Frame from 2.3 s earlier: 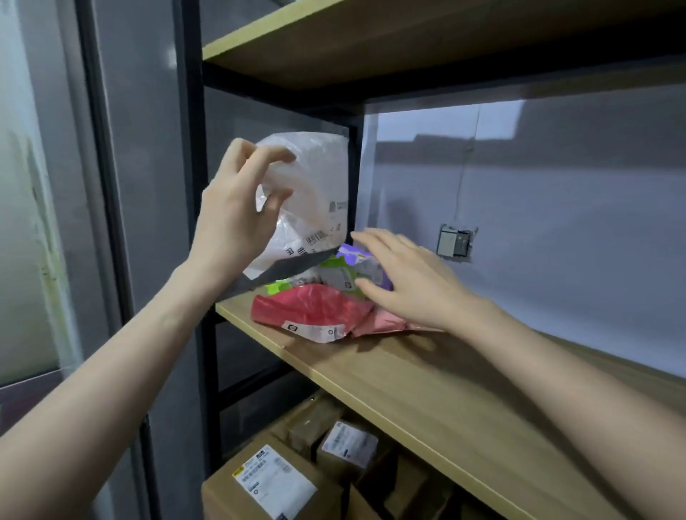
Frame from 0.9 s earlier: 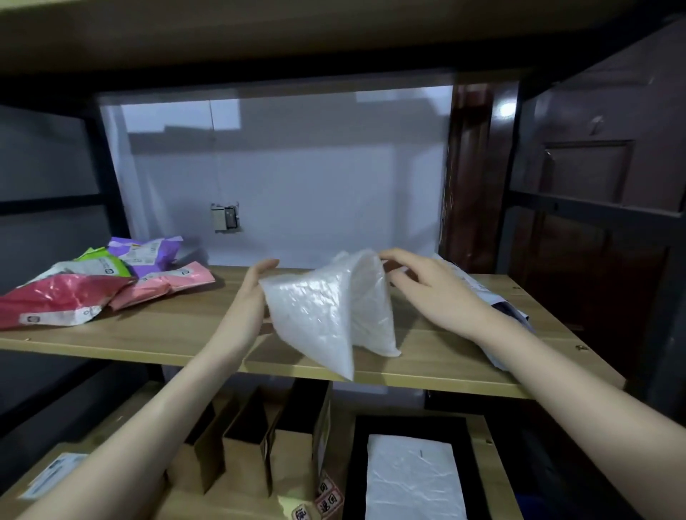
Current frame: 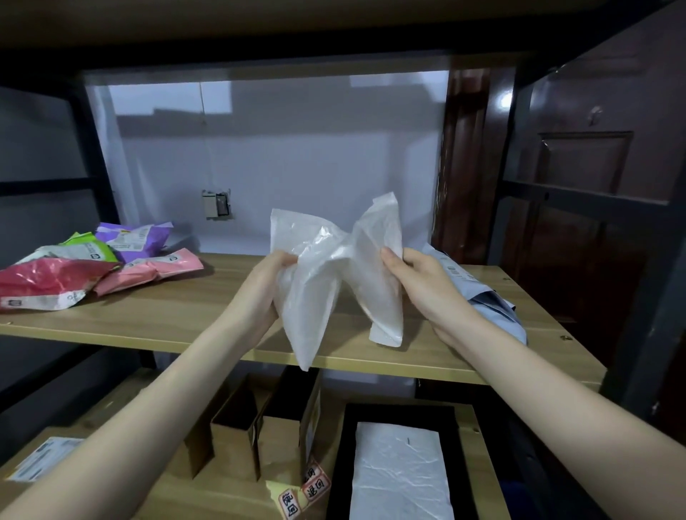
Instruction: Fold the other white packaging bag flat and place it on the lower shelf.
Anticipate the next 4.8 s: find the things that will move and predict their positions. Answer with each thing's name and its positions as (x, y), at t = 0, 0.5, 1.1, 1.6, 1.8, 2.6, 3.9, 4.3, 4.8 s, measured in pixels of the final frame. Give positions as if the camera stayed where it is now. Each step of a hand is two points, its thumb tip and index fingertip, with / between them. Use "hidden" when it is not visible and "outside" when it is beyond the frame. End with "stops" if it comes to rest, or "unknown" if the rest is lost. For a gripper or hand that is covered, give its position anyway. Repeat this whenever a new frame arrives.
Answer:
white padded mailer bag: (341, 268) (345, 288) (351, 315) (350, 326) (350, 326) (349, 327) (361, 484) outside (393, 502)
left hand: (299, 257)/(322, 259) (277, 259)/(277, 252) (309, 271)/(313, 243) (344, 307)/(349, 284) (344, 308)/(350, 287) (346, 312)/(349, 294) (331, 348)/(326, 323) (338, 471)/(336, 431) (355, 497)/(338, 444)
right hand: (382, 246)/(375, 271) (408, 254)/(409, 263) (389, 271)/(392, 245) (356, 309)/(354, 284) (352, 312)/(352, 289) (355, 313)/(351, 296) (380, 387)/(375, 345) (412, 486)/(405, 462) (423, 472)/(438, 465)

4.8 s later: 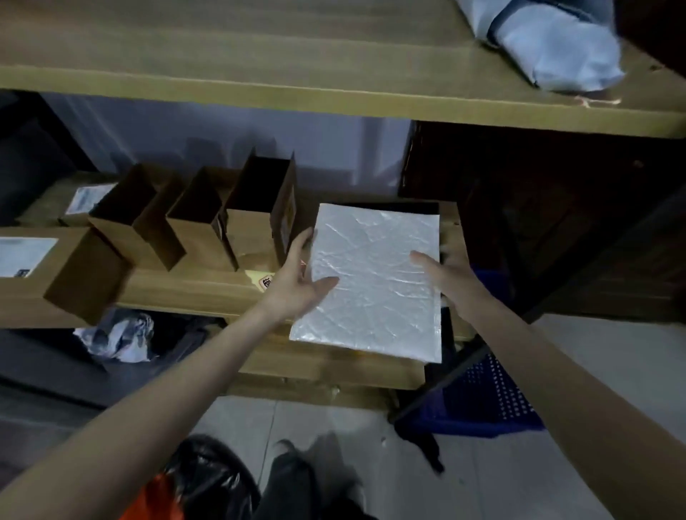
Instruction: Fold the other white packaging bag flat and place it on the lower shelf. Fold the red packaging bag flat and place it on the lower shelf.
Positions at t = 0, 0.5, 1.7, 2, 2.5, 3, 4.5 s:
white padded mailer bag: (374, 279) (379, 264) (378, 271) (381, 262) stops
left hand: (334, 278)/(315, 234) (349, 273)/(344, 247) (371, 267)/(369, 237) (368, 264)/(370, 219) (313, 261)/(337, 185) outside outside
right hand: (405, 255)/(419, 251) (418, 279)/(417, 252) (378, 269)/(387, 238) (378, 262)/(378, 223) (366, 232)/(343, 180) outside outside

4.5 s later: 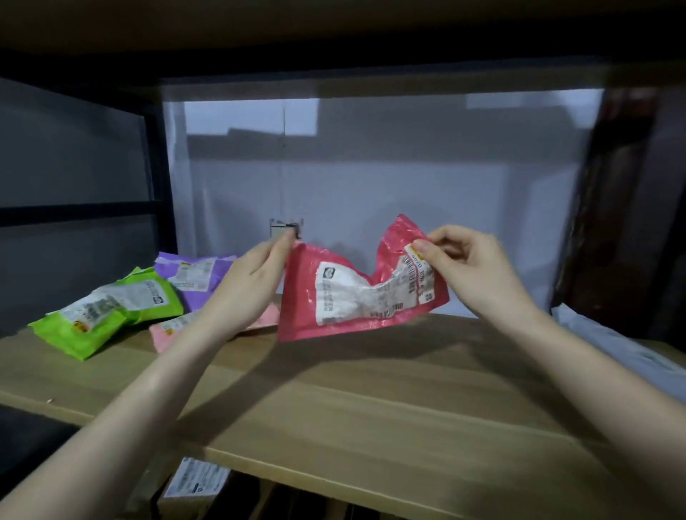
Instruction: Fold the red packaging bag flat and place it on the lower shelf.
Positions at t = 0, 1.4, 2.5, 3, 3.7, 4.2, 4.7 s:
red mailer bag: (362, 289) (418, 391) (417, 395) (417, 395) (478, 482) outside outside
left hand: (293, 232)/(307, 247) (413, 388)/(418, 346) (413, 397)/(418, 357) (412, 399)/(415, 357) (406, 399)/(397, 360) outside outside
right hand: (410, 242)/(417, 258) (428, 388)/(411, 349) (427, 400)/(411, 361) (426, 401)/(410, 362) (485, 436)/(463, 386) outside outside

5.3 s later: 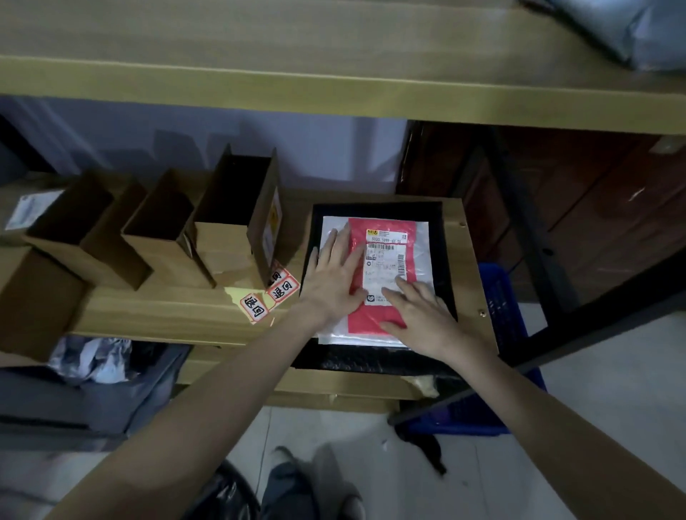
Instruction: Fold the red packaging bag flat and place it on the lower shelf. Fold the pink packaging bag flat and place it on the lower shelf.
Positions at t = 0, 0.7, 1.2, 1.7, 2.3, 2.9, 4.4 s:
red mailer bag: (381, 279) (381, 279) (387, 296) stops
left hand: (365, 289)/(363, 237) (381, 290)/(377, 249) (360, 290)/(363, 236) (196, 264)/(226, 217) outside outside outside
right hand: (378, 320)/(382, 282) (378, 320)/(385, 288) (384, 301)/(380, 283) (217, 229)/(215, 245) outside outside outside

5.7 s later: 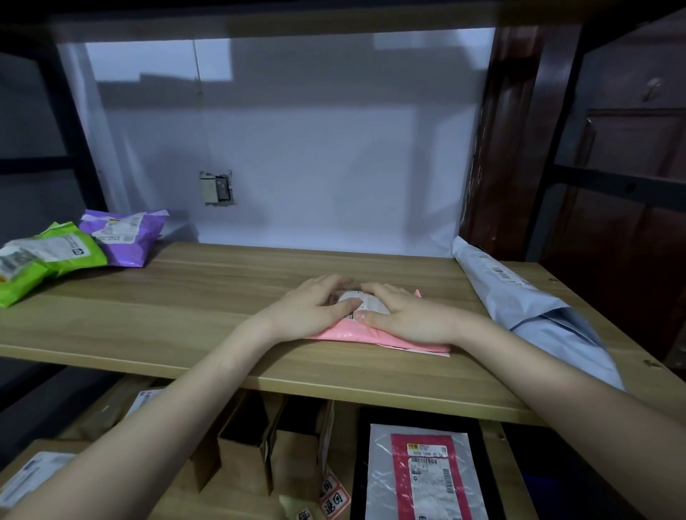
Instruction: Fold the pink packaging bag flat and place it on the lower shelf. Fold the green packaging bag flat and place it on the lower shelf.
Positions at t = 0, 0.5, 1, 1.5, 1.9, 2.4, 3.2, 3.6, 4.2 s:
pink mailer bag: (370, 322) (404, 435) outside (425, 487) (424, 491) (423, 482) stops
green mailer bag: (41, 258) (41, 258) (41, 258) (41, 258) (41, 258) (41, 258) (41, 258) (41, 258) (55, 254)
left hand: (363, 300)/(357, 280) (376, 398)/(386, 305) (401, 517)/(398, 459) (410, 509)/(404, 455) outside/(406, 470) (400, 507)/(398, 437) (253, 422)/(274, 380) (79, 307)/(94, 277) (50, 275)/(16, 232)
right hand: (353, 312)/(350, 281) (391, 422)/(375, 387) (453, 503)/(442, 483) (442, 514)/(443, 453) (444, 518)/(431, 467) (452, 510)/(441, 444) (371, 416)/(352, 403) (223, 282)/(211, 287) (153, 249)/(151, 252)

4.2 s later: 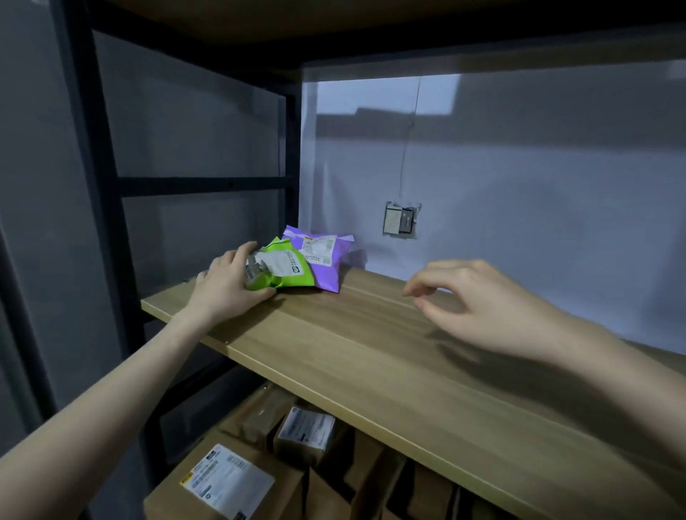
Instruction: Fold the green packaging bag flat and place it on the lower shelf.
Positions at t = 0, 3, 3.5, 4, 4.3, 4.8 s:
green mailer bag: (273, 267) hidden (587, 418) (576, 416) (580, 416) (673, 502)

